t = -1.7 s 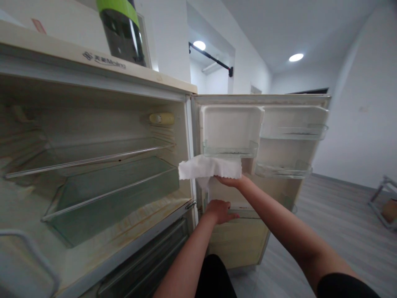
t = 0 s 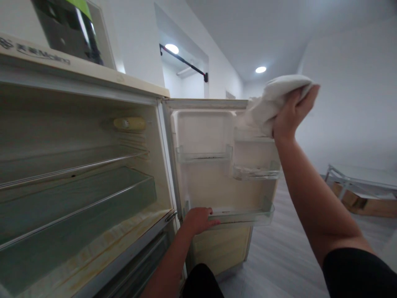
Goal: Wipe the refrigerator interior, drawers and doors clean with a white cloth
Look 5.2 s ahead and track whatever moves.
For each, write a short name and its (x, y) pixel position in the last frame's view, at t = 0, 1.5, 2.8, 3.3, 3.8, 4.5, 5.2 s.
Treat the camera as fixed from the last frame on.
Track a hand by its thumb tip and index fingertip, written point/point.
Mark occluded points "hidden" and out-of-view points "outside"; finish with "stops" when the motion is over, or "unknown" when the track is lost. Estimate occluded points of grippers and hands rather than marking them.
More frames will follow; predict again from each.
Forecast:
white cloth: hidden (262, 133) (286, 142) (236, 172) (262, 174) (248, 169) (272, 189)
large white refrigerator door with shelves: (225, 164) (227, 165) (230, 159) (230, 159) (234, 159) (232, 159) (230, 159)

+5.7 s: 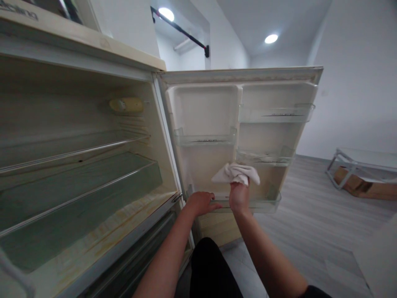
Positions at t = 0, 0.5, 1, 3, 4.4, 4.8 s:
white cloth: (237, 174) (190, 156) (196, 176) hidden (191, 196) (201, 209)
right hand: (236, 177)/(229, 165) (189, 157)/(192, 151) (200, 182)/(195, 173) unknown

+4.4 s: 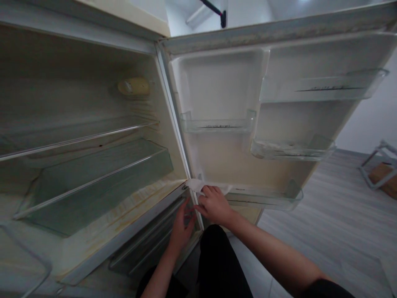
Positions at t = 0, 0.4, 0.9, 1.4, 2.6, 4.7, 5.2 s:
white cloth: (200, 186) (209, 201) (213, 212) (230, 208) (204, 197) (239, 200) (240, 200)
large white refrigerator door with shelves: (256, 126) (256, 126) (256, 126) (256, 125) (257, 127) (255, 134) (255, 132)
left hand: (195, 215)/(189, 200) (196, 209)/(191, 198) (200, 210)/(198, 197) (206, 205)/(207, 189) (205, 208)/(201, 188) (220, 205)/(218, 191) (219, 207)/(217, 191)
right hand: (195, 209)/(200, 202) (219, 208)/(214, 205) (213, 200)/(211, 196) (236, 195)/(236, 190) (210, 200)/(210, 196) unknown

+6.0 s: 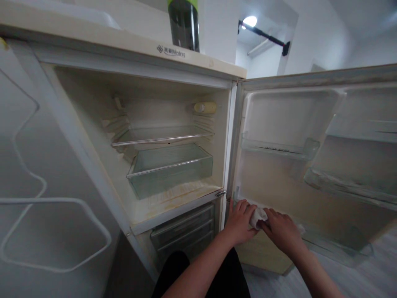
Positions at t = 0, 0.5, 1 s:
white cloth: (258, 217) (240, 208) (275, 225)
left hand: (259, 231)/(257, 208) (245, 221)/(243, 200) (235, 224)/(241, 201)
right hand: (262, 220)/(262, 214) (244, 214)/(241, 210) (285, 231)/(281, 228)

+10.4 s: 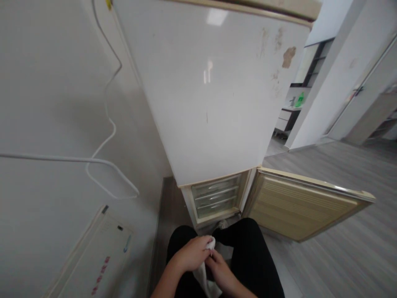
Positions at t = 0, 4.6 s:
white freezer drawer: (216, 187) (221, 201)
left hand: (210, 252)/(214, 252) (224, 222)/(222, 217)

